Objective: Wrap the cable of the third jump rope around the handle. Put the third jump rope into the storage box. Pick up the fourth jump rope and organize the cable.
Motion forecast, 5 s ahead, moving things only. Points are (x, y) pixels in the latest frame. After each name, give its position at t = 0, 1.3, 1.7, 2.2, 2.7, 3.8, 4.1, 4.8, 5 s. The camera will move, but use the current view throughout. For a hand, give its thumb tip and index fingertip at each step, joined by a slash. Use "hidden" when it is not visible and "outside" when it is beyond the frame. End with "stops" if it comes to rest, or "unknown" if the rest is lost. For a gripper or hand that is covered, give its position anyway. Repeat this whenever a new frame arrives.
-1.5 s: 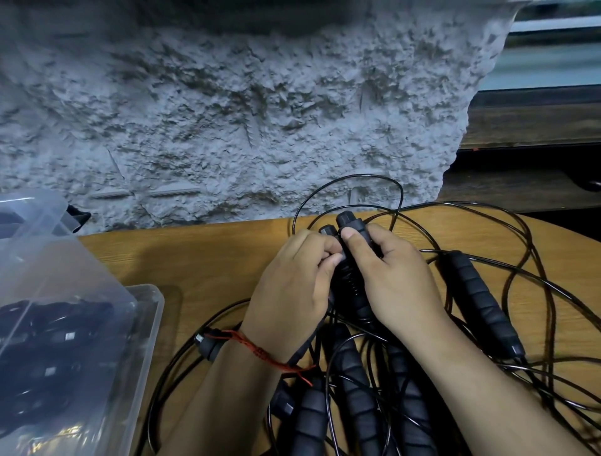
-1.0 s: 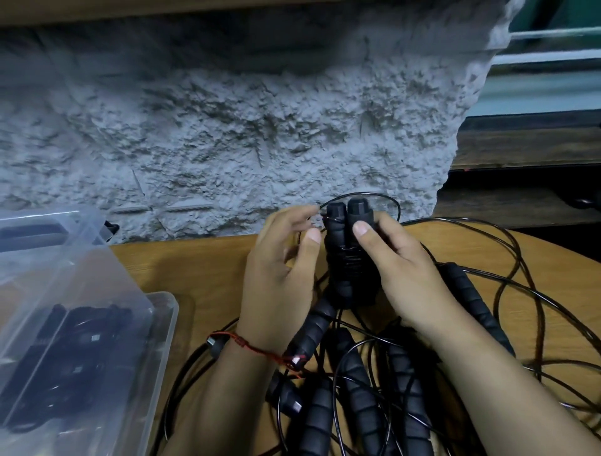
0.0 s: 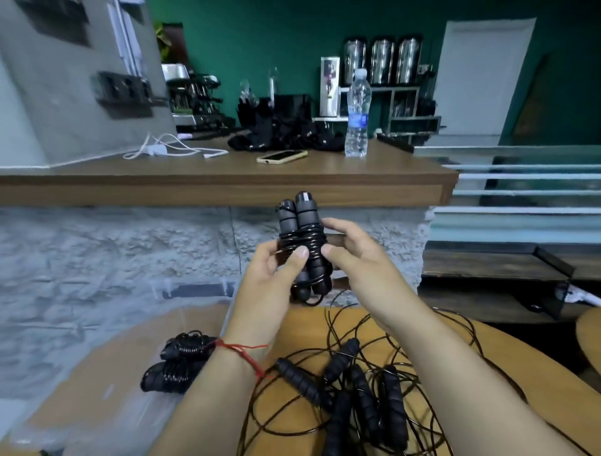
coiled black jump rope: (304, 247) (111, 392) (126, 400) (133, 402) (132, 402) (128, 394) (151, 396) stops
left hand: (303, 249)/(296, 241) (49, 350)/(70, 333) (49, 361)/(71, 336) (52, 365)/(75, 336) (58, 367)/(76, 339) (78, 353)/(97, 331) (130, 324)/(140, 307) (332, 431)/(338, 426) outside
right hand: (326, 244)/(319, 222) (120, 411)/(139, 375) (128, 417)/(146, 397) (154, 402)/(146, 387) (156, 399)/(158, 393) (156, 395)/(148, 364) (191, 339)/(194, 307) (431, 372)/(423, 371) (465, 443)/(455, 445)

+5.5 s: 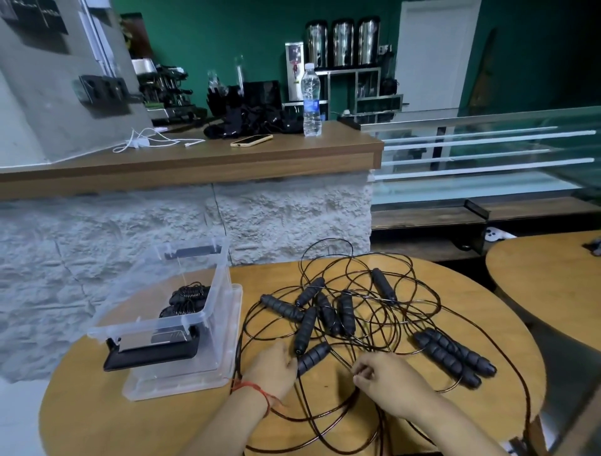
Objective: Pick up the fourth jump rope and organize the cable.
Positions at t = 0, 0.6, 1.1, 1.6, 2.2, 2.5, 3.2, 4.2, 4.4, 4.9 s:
black jump rope with foam handles: (305, 330) (297, 326) (307, 357) (245, 311) (297, 326) (252, 296) (274, 298) (300, 310) (272, 277) (208, 250)
left hand: (297, 357)/(291, 350) (300, 311)/(309, 314) (323, 322)/(325, 319) (236, 267)/(237, 279) (301, 268)/(305, 278) (245, 239)/(259, 252) (269, 235)/(272, 255) (314, 250)/(316, 265) (263, 220)/(263, 239) (195, 188)/(194, 209)
right hand: (354, 376)/(352, 376) (310, 358)/(313, 342) (326, 305)/(316, 326) (377, 255)/(378, 280) (316, 290)/(337, 315) (356, 292)/(358, 314) (328, 298)/(349, 315) (307, 276)/(310, 288) (327, 285)/(353, 306) (368, 282)/(378, 303)

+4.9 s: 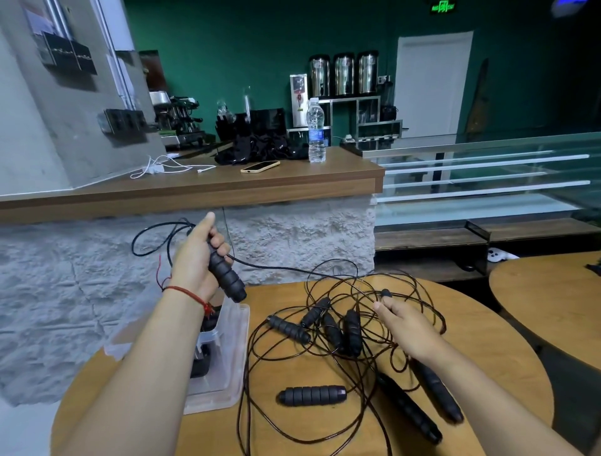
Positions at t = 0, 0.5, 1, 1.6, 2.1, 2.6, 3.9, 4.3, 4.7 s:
black jump rope with foam handles: (222, 271) (287, 327) (296, 308) (177, 256) (266, 311) (311, 331) (246, 295) (300, 328) (281, 301)
left hand: (215, 214)/(213, 234) (312, 271)/(317, 283) (296, 249)/(301, 264) (152, 203)/(157, 219) (291, 259)/(287, 270) (324, 272)/(327, 285) (269, 247)/(265, 255) (314, 255)/(320, 285) (282, 231)/(283, 250)
right hand: (373, 302)/(384, 323) (339, 280)/(345, 298) (324, 294)/(341, 313) (383, 317)/(406, 336) (353, 275)/(361, 293) (322, 290)/(322, 285) (353, 267)/(352, 278) (319, 279)/(328, 292) (330, 287)/(352, 305)

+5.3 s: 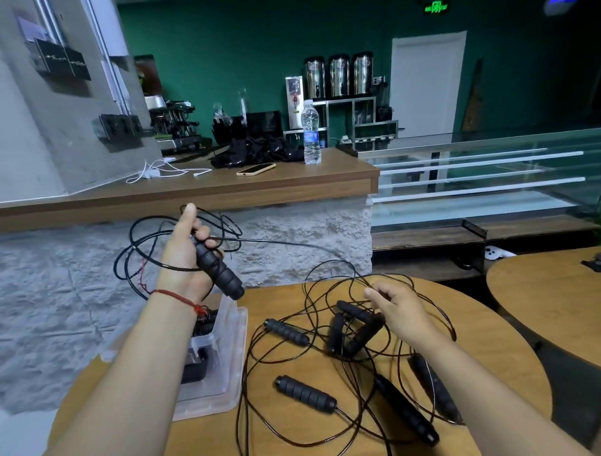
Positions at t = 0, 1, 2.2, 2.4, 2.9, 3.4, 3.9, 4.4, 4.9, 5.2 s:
black jump rope with foam handles: (215, 268) (288, 289) (334, 287) (334, 293) (331, 300) (344, 285) (223, 252) (262, 249) (330, 265) (265, 244)
left hand: (195, 205)/(196, 226) (287, 227)/(291, 242) (312, 259)/(303, 257) (300, 268)/(288, 273) (343, 262)/(344, 275) (344, 309)/(340, 256) (236, 254)/(234, 251) (282, 245)/(285, 245) (350, 274)/(343, 264) (284, 246)/(278, 243)
right hand: (366, 288)/(373, 307) (327, 284)/(334, 285) (382, 263)/(375, 278) (371, 267)/(364, 281) (347, 265)/(335, 268) (353, 258)/(347, 260) (408, 240)/(407, 239) (371, 238)/(362, 241) (349, 232)/(339, 235) (387, 238)/(385, 240)

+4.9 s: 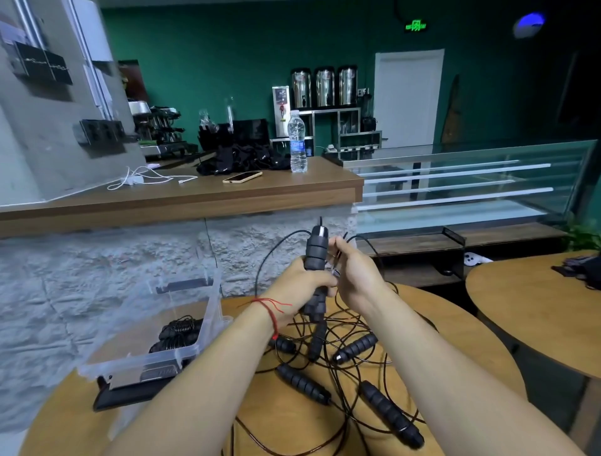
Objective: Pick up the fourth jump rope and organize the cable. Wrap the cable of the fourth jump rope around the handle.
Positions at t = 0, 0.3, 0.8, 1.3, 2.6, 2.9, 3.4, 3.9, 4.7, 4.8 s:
black jump rope with foam handles: (316, 273) (252, 252) (218, 247) (272, 242) (306, 299) (306, 298) (308, 305) stops
left hand: (336, 281)/(330, 272) (271, 254)/(265, 251) (238, 250)/(228, 249) (289, 246)/(277, 242) (305, 307)/(297, 285) (295, 290)/(294, 286) (288, 297)/(294, 316) (286, 287)/(291, 312) (287, 290)/(290, 314) (285, 291)/(291, 304)
right hand: (335, 240)/(326, 243) (372, 246)/(370, 248) (390, 256)/(384, 257) (392, 242)/(385, 240) (309, 289)/(318, 296) (315, 287)/(319, 293) (315, 286)/(322, 296) (317, 286)/(323, 300) stops

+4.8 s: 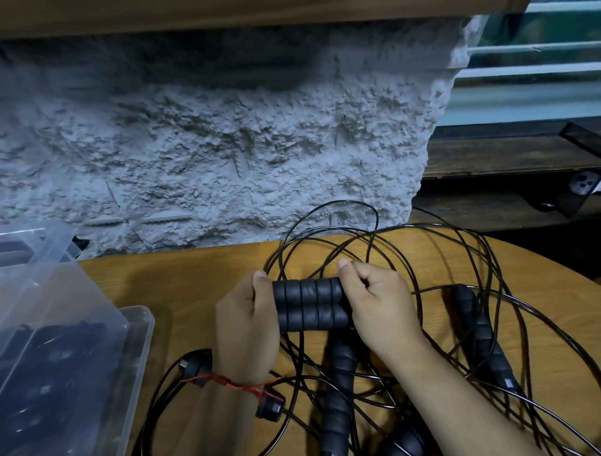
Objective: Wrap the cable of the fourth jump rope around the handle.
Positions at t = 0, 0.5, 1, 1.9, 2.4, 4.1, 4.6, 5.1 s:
black jump rope with foam handles: (311, 304) (316, 310) (286, 291) (277, 288) (273, 293) (222, 284) (237, 286) (248, 277)
left hand: (261, 271)/(275, 298) (327, 323)/(316, 301) (301, 295)/(287, 282) (308, 274)/(307, 266) (273, 258)/(297, 265) (215, 253)/(234, 251) unknown
right hand: (341, 262)/(356, 302) (325, 268)/(344, 304) (353, 266)/(344, 265) (343, 269)/(344, 287) (316, 302)/(326, 310) (327, 294)/(331, 302) (321, 300)/(329, 309) (335, 283)/(338, 294)

